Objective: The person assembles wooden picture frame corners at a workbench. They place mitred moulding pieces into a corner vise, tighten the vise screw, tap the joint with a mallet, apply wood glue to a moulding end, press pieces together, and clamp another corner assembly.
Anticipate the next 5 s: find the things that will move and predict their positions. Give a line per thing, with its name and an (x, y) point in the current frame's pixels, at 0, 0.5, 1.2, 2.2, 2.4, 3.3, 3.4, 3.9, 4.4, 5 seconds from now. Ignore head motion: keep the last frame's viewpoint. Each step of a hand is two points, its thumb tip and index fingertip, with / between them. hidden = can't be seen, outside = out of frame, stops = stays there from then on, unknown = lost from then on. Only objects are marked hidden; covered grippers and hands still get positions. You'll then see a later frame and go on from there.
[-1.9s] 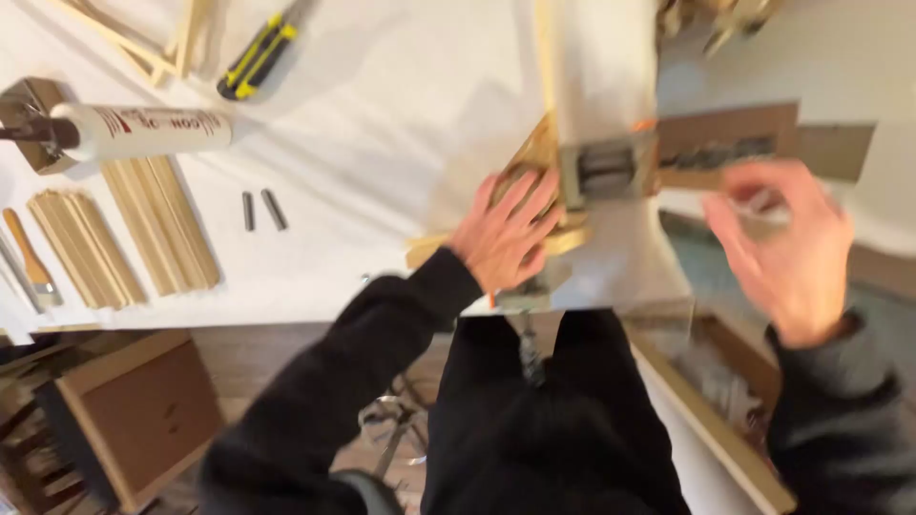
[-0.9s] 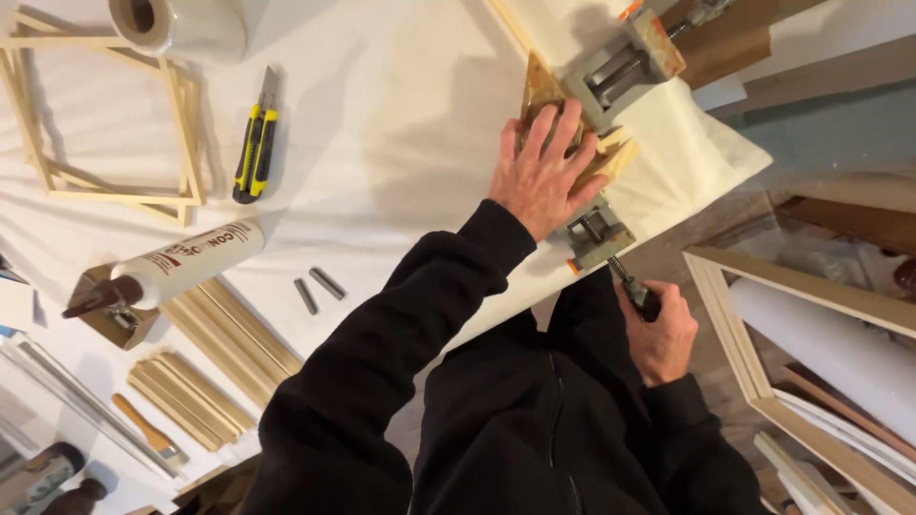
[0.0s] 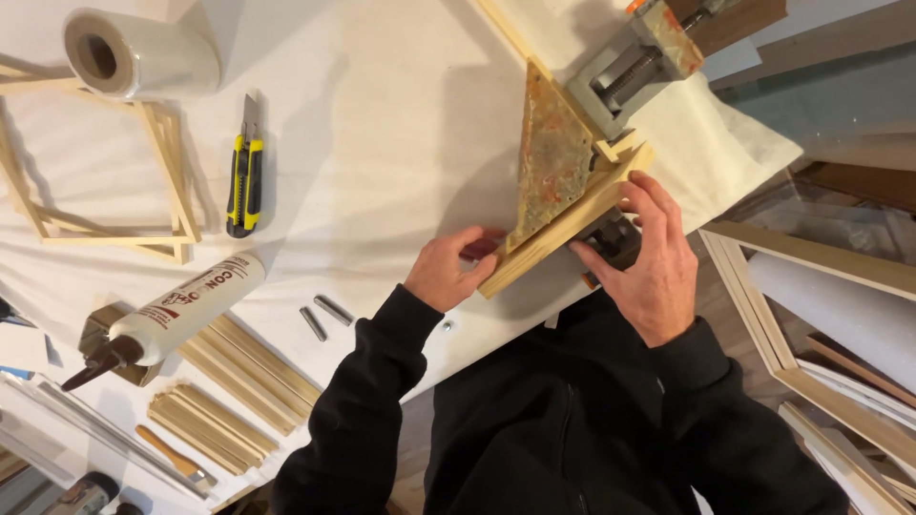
thick mitred wooden block: (564, 225) (555, 237) (552, 242) (552, 243) (552, 241) (607, 204) (616, 198) (543, 265) (543, 276) (552, 271)
left hand: (494, 255)/(502, 232) (498, 254)/(507, 235) (502, 253)/(507, 236) (492, 261)/(505, 236) (491, 262)/(504, 236) (566, 228)/(598, 183) (585, 214)/(615, 169) (587, 212)/(611, 169) (584, 224)/(607, 180) (570, 238)/(593, 194)
right hand: (576, 246)/(626, 184) (580, 250)/(620, 193) (583, 251)/(612, 204) (578, 254)/(608, 204) (580, 255)/(610, 204) (623, 200)/(637, 161) (626, 200)/(634, 162) (621, 205)/(625, 168) (649, 214)/(667, 197) (504, 331)/(519, 288)

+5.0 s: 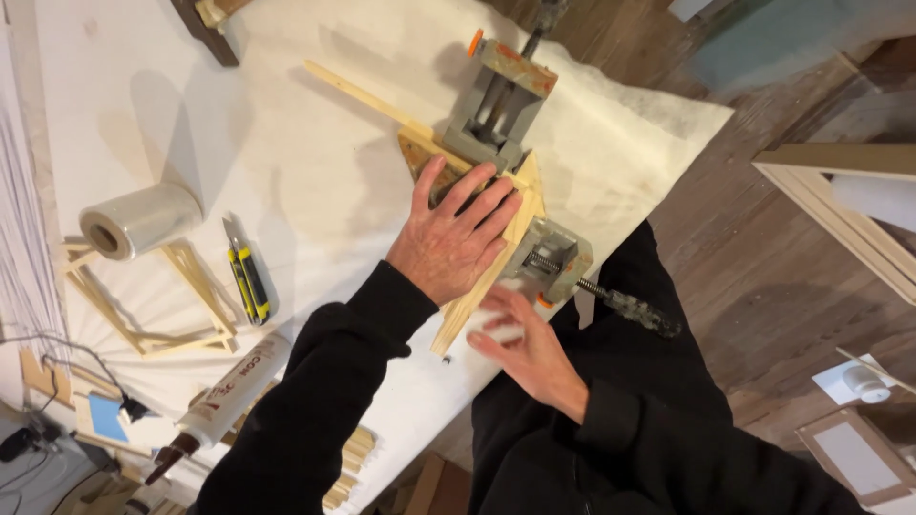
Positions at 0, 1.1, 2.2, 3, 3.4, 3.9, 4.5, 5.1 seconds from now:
thick mitred wooden block: (484, 278) (486, 270) (491, 262) (496, 269) (497, 283) (488, 276) (498, 273) (475, 255)
black vise screw handle: (640, 312) (620, 298) (643, 299) (643, 299) (643, 299) (643, 299) (635, 280) (630, 291)
left hand: (505, 238)/(514, 191) (510, 228)/(515, 179) (519, 225)/(522, 177) (529, 219)/(517, 185) (534, 225)/(531, 186) (525, 230)/(519, 190) (536, 223)/(514, 198) (588, 327)/(566, 321)
right hand: (471, 336)/(485, 289) (614, 333)/(631, 301) (575, 189)/(595, 184) (536, 168)/(565, 164) (551, 171)/(573, 157) (638, 293)/(660, 268) (618, 287)/(638, 293) (662, 278)/(659, 223)

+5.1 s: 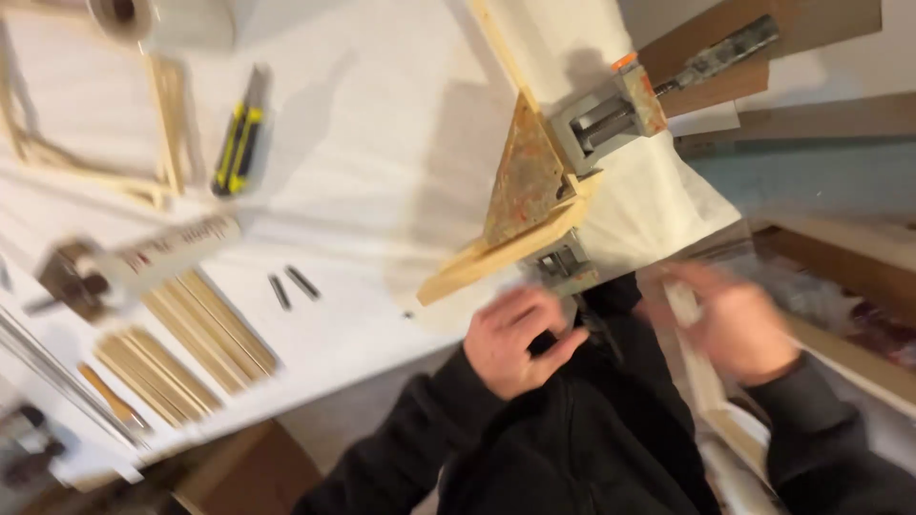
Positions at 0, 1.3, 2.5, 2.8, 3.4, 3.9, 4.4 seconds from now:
small strip of brad nails: (408, 315) (403, 317) (431, 442) (429, 445) (453, 441) (467, 438) (394, 319)
left hand: (579, 332)/(562, 319) (406, 324)/(393, 313) (430, 445)/(438, 429) (425, 450)/(433, 440) (445, 442)/(454, 429) (456, 440)/(465, 427) (405, 326)/(399, 325)
right hand: (649, 312)/(660, 268) (694, 217)/(699, 213) (439, 453)/(417, 445) (441, 456)/(420, 449) (458, 449)/(442, 439) (473, 446)/(460, 438) (465, 405)/(464, 409)

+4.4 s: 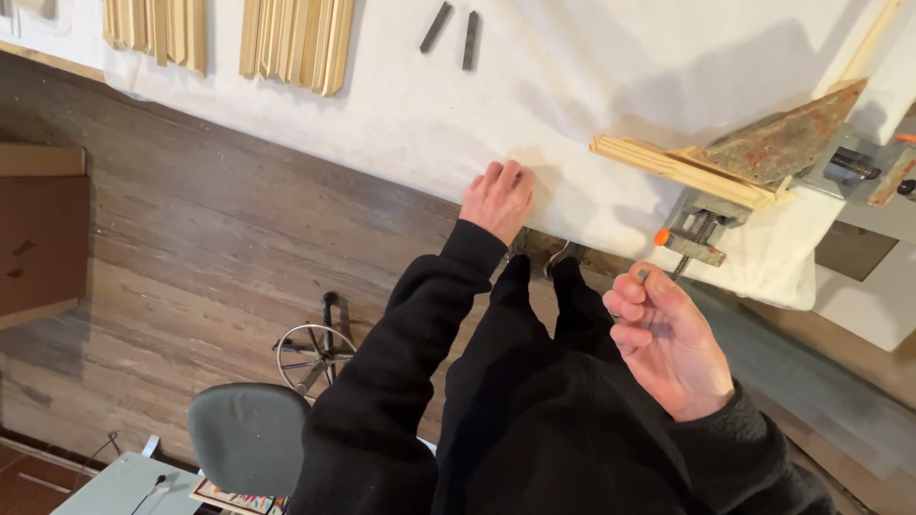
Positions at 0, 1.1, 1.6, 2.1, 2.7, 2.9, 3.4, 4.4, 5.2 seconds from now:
wooden-handled hammer: hidden hidden hidden hidden (855, 300) (860, 289) (846, 280) (843, 273) (858, 275)
small strip of brad nails: (518, 175) (568, 177) stops
tiny brad nail: (641, 275) (861, 301) (843, 199) (828, 193) hidden hidden hidden hidden hidden
left hand: (523, 190)/(522, 183) (861, 305)/(874, 291) (829, 208)/(839, 197) (813, 207)/(824, 196) (794, 213)/(802, 204) (789, 213)/(797, 206) (785, 214)/(794, 207) (787, 210)/(795, 205) (790, 207)/(795, 202)
right hand: (659, 280)/(643, 285) (855, 311)/(859, 292) unknown

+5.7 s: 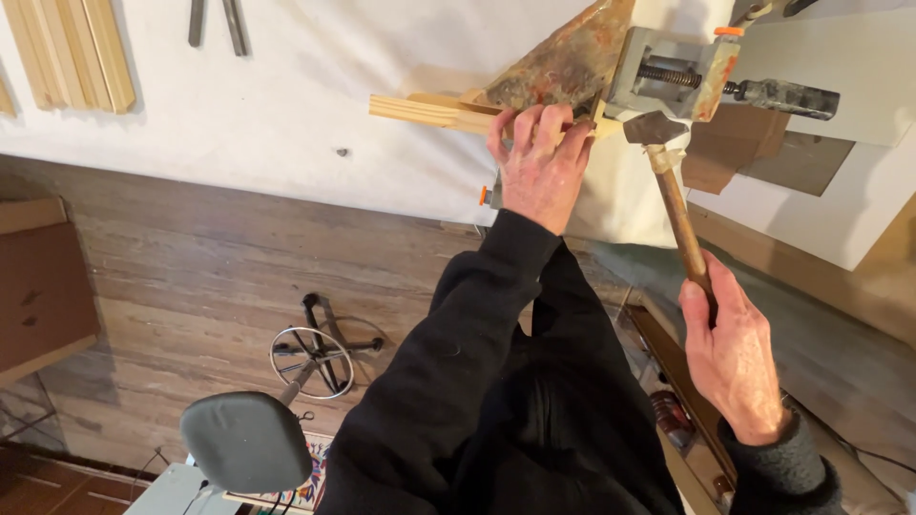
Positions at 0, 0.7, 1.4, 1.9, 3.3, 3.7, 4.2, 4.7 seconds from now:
wooden-handled hammer: (676, 209) (741, 317) (673, 206) (668, 201) (687, 185) (705, 197) outside hidden
left hand: (589, 141)/(586, 128) (585, 102)/(578, 52) (581, 138)/(591, 30) (580, 139)/(587, 34) (582, 135)/(589, 32) (585, 138)/(591, 33) (614, 155)/(582, 17) (550, 263)/(521, 258)
right hand: (692, 286)/(703, 250) (721, 378)/(721, 366) (683, 281)/(691, 271) (668, 273)/(681, 268) (681, 270)/(692, 273) (692, 275)/(700, 269) outside/(901, 176) outside

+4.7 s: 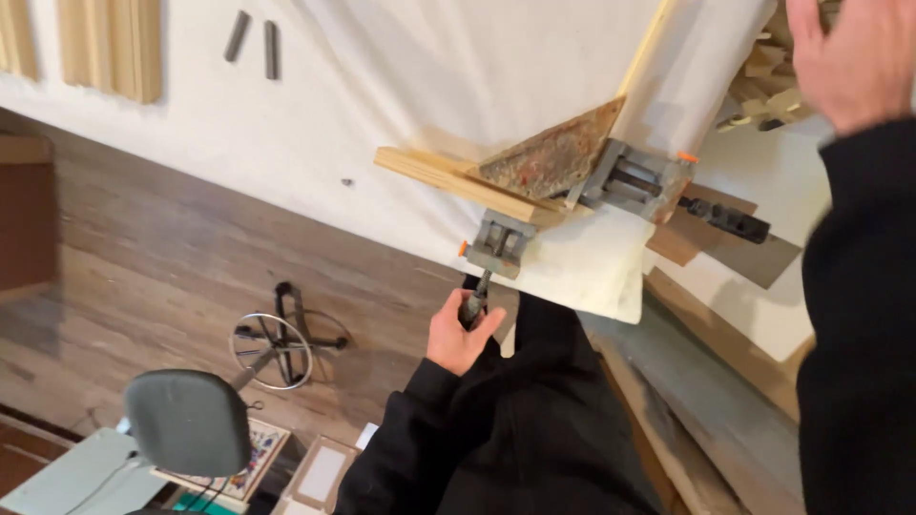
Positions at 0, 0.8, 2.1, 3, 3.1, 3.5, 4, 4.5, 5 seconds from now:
stained triangular board: (561, 154) (561, 154) (561, 154) (561, 154) (590, 129) (607, 120) (546, 75) (506, 106) (506, 106)
thin L-shaped wooden frame corner: (630, 83) (630, 83) (630, 83) (630, 83) (630, 83) (630, 83) (637, 99) (578, 136) (218, 232)
black vise screw handle: (474, 308) (494, 319) (482, 322) hidden hidden hidden (485, 326) stops
black vise screw handle: (730, 220) (729, 229) (748, 234) (742, 205) stops
left hand: (504, 317)/(482, 305) (509, 322)/(483, 339) (491, 332)/(474, 324) (518, 211)/(531, 145) (537, 201)/(548, 128) (578, 181)/(577, 97) (541, 152)/(518, 73) (459, 216)/(474, 184) (140, 266)/(83, 207)
right hand: (811, 17)/(829, 18) (714, 220)/(737, 229) (763, 223)/(743, 238) (769, 230)/(806, 212) (773, 226)/(807, 209) (724, 141)/(741, 124) (639, 96)/(655, 93) (600, 107)/(594, 94) (255, 303)/(268, 230)

